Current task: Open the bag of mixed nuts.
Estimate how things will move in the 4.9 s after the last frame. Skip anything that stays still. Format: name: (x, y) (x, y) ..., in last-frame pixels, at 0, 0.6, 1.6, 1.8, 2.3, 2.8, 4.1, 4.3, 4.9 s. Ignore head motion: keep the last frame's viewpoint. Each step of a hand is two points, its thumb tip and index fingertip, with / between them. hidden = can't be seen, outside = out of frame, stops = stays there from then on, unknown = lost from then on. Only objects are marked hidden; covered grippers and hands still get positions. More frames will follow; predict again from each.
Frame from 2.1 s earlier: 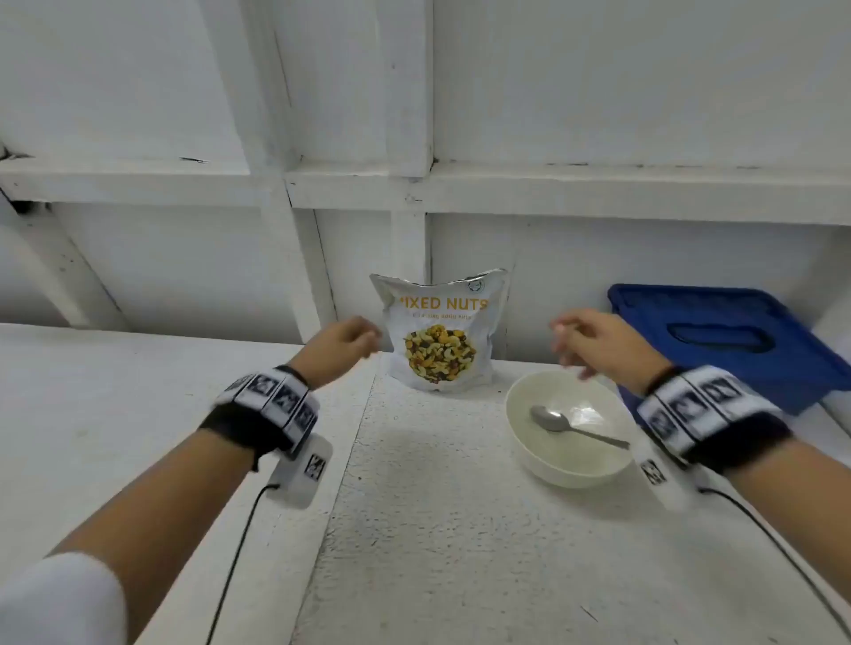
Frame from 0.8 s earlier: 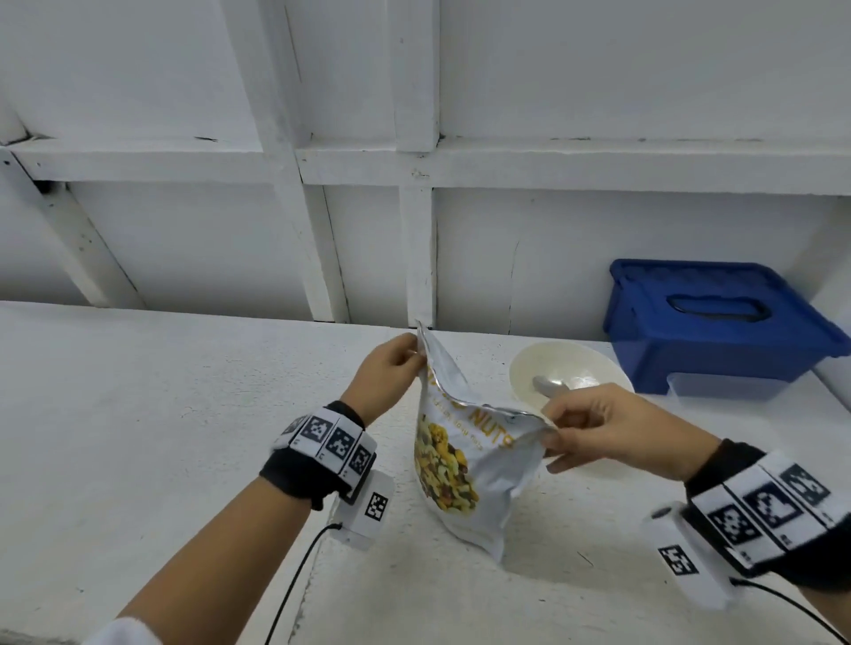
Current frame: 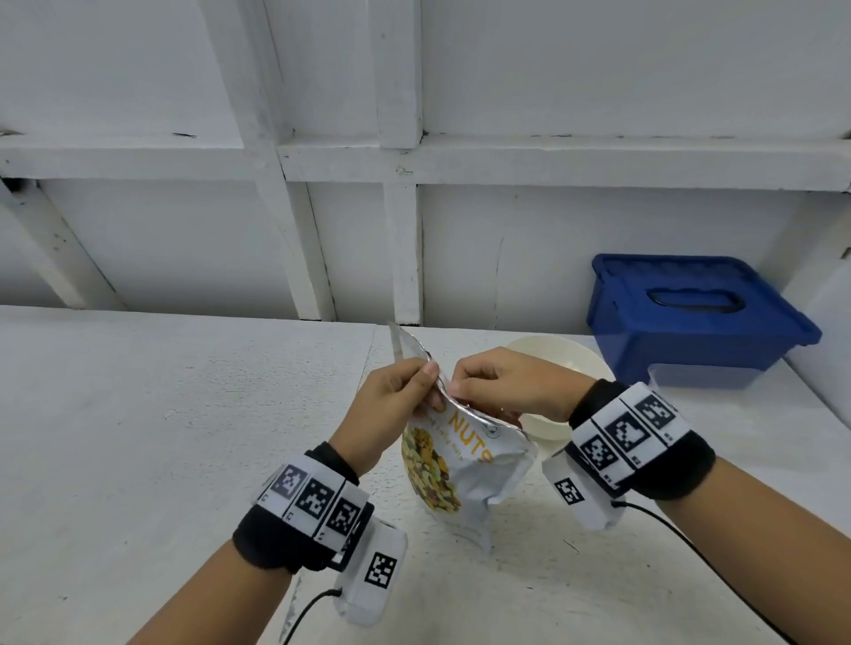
foil pouch of mixed nuts: (459, 452) (459, 452) (476, 437) (479, 449) (480, 460) (481, 477) (483, 458) (488, 458) (486, 467)
left hand: (439, 361)/(442, 399) (445, 365)/(441, 394) (442, 344)/(431, 376) (438, 381)/(439, 399) (482, 406)/(462, 386) (438, 410)/(444, 423) (434, 443)/(437, 426) (477, 448)/(454, 426) (464, 461)/(448, 451)
right hand: (438, 385)/(457, 405) (450, 383)/(466, 401) (522, 390)/(507, 375) (509, 388)/(496, 379) (507, 381)/(526, 385) (522, 426)/(521, 440) (532, 431)/(543, 430) (540, 435)/(527, 418) (540, 469)/(543, 439)

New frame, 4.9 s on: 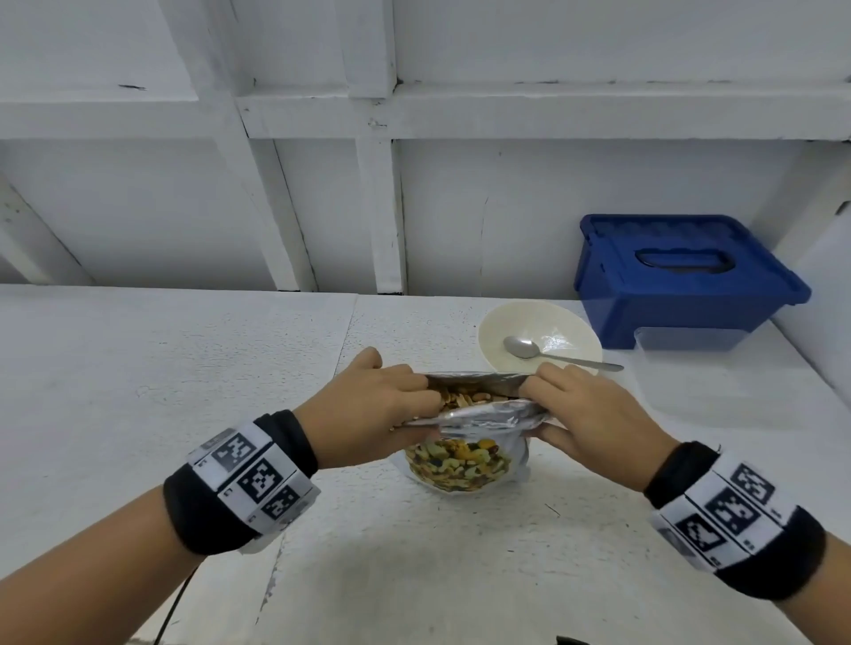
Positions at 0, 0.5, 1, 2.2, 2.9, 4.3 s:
foil pouch of mixed nuts: (464, 436) (460, 439) (470, 449) (473, 458) (474, 459) (435, 371)
left hand: (439, 431)/(424, 421) (466, 385)/(466, 358) (427, 404)/(411, 414) (480, 445)/(457, 440) (492, 428)/(476, 424) (356, 380)/(351, 358)
right hand: (520, 436)/(522, 406) (516, 418)/(501, 420) (534, 364)/(522, 385) (498, 431)/(477, 411) (511, 397)/(502, 398) (535, 371)/(529, 394)

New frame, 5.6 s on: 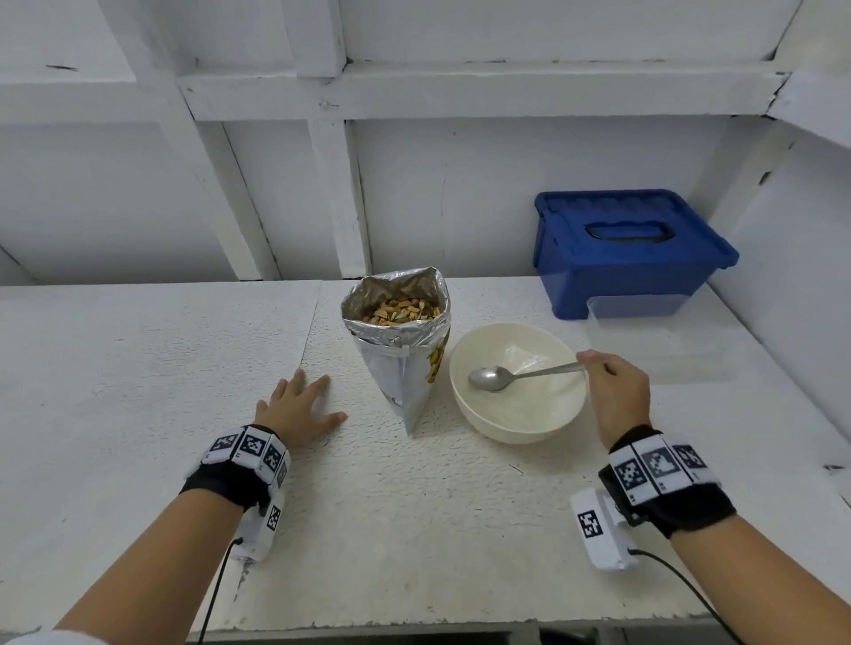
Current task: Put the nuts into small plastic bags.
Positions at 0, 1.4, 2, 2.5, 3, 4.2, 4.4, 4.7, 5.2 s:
metal spoon: (524, 374) (424, 312) stops
clear plastic tub: (652, 335) (652, 335) (622, 335) (613, 321) stops
small clear zip bag: hidden hidden hidden hidden hidden (418, 274) (413, 296) (408, 305) (393, 324)
left hand: (345, 413)/(325, 373) (344, 412)/(324, 373) (344, 413)/(324, 373) (345, 411)/(325, 373) (345, 412)/(324, 373) (449, 323)/(417, 244) (451, 325)/(418, 256) (445, 340)/(410, 266) (428, 338)/(398, 295)
right hand: (590, 351)/(575, 352) (657, 357)/(685, 374) (610, 365)/(658, 364) (532, 348)/(533, 337) (508, 387)/(533, 402) (428, 279)/(431, 282) (420, 286)/(424, 301) (422, 294)/(413, 311) (412, 306)/(400, 312)

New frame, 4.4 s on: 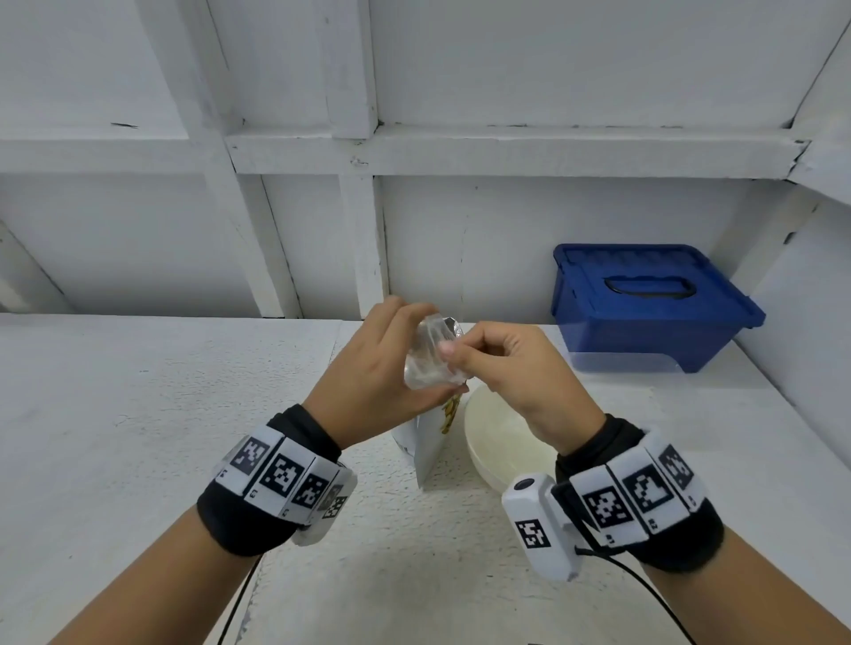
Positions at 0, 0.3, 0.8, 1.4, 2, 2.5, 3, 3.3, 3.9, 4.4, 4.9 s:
metal spoon: (441, 366) (441, 366) (441, 366) (441, 366) (452, 363) (453, 319) (459, 345) (472, 342) (464, 313) (455, 261) (454, 343)
small clear zip bag: (431, 354) (426, 362) (410, 380) (406, 393) (370, 367) (361, 367) (359, 370) (370, 353) (394, 344) (373, 333) (361, 356)
left hand: (467, 385)/(438, 313) (461, 400)/(430, 323) (444, 398)/(416, 351) (445, 423)/(415, 355) (401, 391)/(372, 328) (389, 376)/(378, 352) (392, 380)/(382, 345) (390, 368)/(378, 324) (419, 357)/(407, 316) (400, 341)/(380, 304) (396, 351)/(379, 315)
right hand: (438, 345)/(442, 361) (440, 352)/(430, 369) (429, 362)/(418, 368) (418, 402)/(421, 387) (483, 344)/(483, 335) (460, 285)/(458, 294) (491, 309)/(478, 322) (523, 307)/(508, 315) (508, 273)/(494, 285) (489, 203)/(481, 216) (461, 321)/(454, 329)

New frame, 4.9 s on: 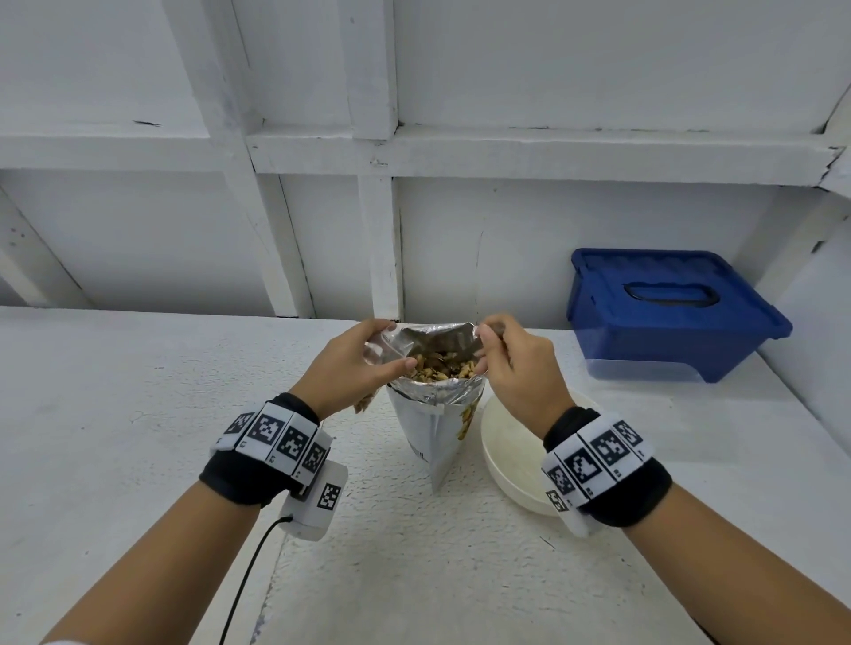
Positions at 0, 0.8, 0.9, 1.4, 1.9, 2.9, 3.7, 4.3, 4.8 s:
metal spoon: (473, 348) (492, 339) (498, 331) (496, 322) (475, 288) (476, 350) (497, 338) (494, 302) (468, 280)
small clear zip bag: (379, 359) (396, 349) (397, 348) (412, 345) (415, 341) (386, 342) (385, 348) (416, 335) (409, 333)
left hand: (415, 356)/(398, 318) (417, 364)/(403, 318) (418, 363)/(405, 318) (438, 366)/(426, 319) (441, 355)/(427, 314) (413, 324)/(403, 297) (412, 355)/(403, 312) (441, 352)/(433, 313) (440, 343)/(427, 309)
right hand: (483, 326)/(475, 334) (546, 304)/(532, 313) (554, 297)/(540, 306) (546, 285)/(532, 295) (503, 235)/(494, 253) (485, 320)/(477, 335) (550, 299)/(534, 311) (539, 262)/(525, 274) (496, 221)/(485, 240)

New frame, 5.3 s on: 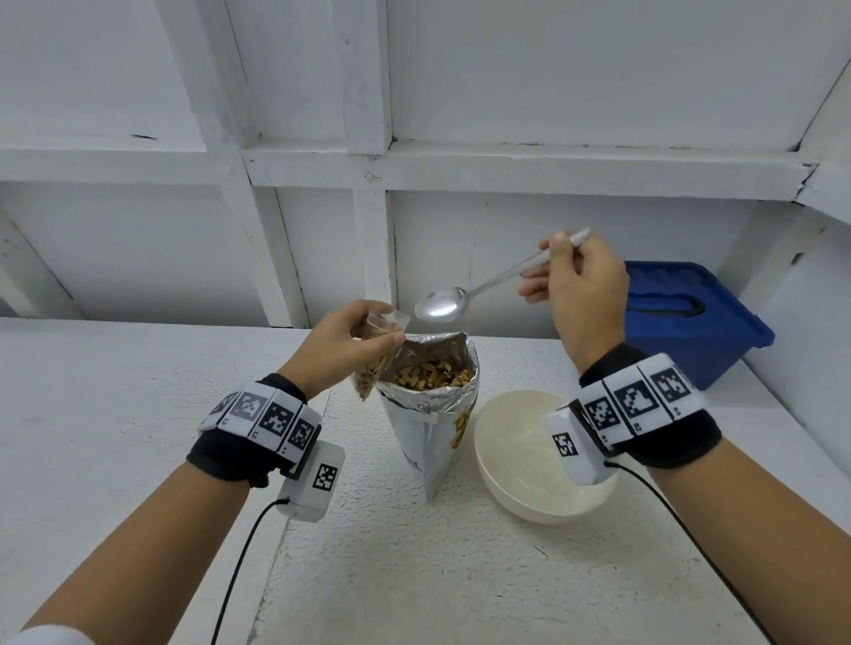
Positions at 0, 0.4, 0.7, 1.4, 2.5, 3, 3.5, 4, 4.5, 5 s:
metal spoon: (497, 281) (468, 366) (468, 366) (468, 366) (468, 366) (468, 366) (468, 366) (468, 366) hidden hidden
small clear zip bag: (376, 351) (382, 327) (410, 322) (452, 343) (598, 382) stops
small clear zip bag: hidden hidden hidden hidden hidden hidden hidden (579, 308) (446, 328) (424, 363)
left hand: (400, 332)/(395, 306) (400, 293)/(392, 274) (428, 293)/(401, 284) (437, 306)/(444, 307) (368, 452)/(343, 411) (368, 451)/(345, 411) (368, 452)/(345, 410) (370, 354)/(367, 332) (481, 352)/(453, 291) (463, 389)/(446, 331)
right hand: (557, 233)/(540, 245) (495, 330)/(500, 328) (425, 332)/(443, 309) (462, 303)/(455, 303) (607, 371)/(604, 370) (581, 387)/(578, 378) (532, 456)/(532, 464) (586, 321)/(584, 331) (456, 348)/(448, 347) (445, 360)/(426, 354)

